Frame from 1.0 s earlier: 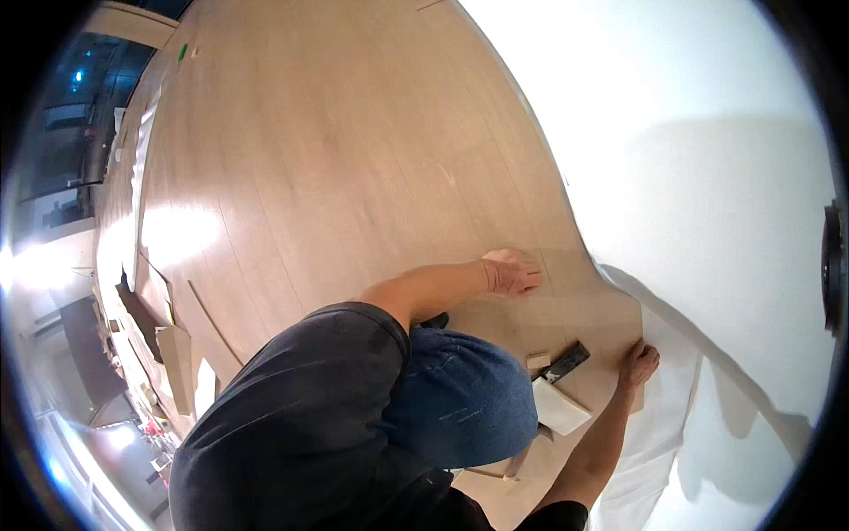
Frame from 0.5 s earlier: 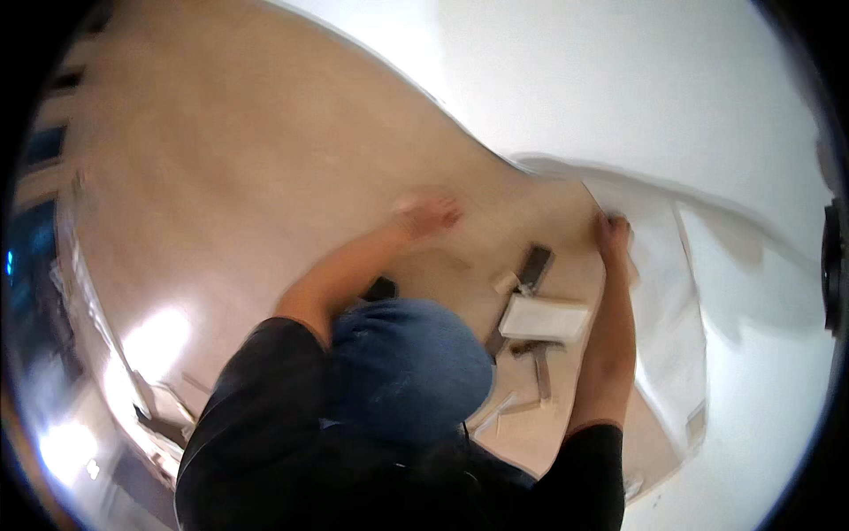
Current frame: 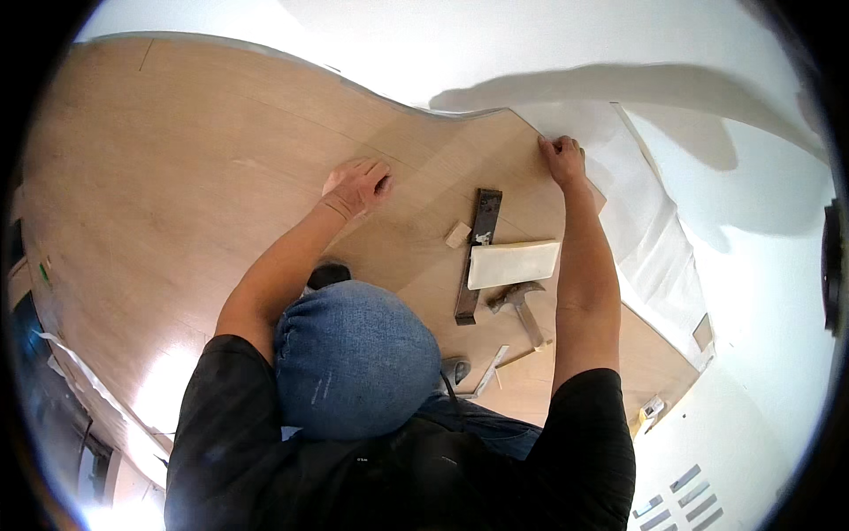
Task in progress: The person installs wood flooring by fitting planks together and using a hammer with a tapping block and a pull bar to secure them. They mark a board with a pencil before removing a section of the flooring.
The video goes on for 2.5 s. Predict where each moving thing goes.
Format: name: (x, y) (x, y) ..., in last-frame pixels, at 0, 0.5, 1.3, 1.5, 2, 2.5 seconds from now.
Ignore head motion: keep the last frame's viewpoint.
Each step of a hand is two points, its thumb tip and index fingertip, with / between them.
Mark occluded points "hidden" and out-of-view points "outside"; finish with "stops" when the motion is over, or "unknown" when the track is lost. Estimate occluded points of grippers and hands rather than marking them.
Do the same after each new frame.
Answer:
light wood flooring plank with a cut edge: (394, 130) (394, 129) (396, 130) (397, 130) (388, 128) (429, 138)
left hand: (388, 177)/(382, 175) (387, 179)/(382, 174) (385, 178)/(381, 177) (386, 177)/(383, 175) (387, 176)/(383, 174) (344, 156)/(350, 164)
right hand: (541, 140)/(556, 147) (540, 139)/(555, 145) (541, 139)/(557, 145) (541, 139)/(557, 145) (550, 153)/(563, 151) (610, 217)/(630, 216)

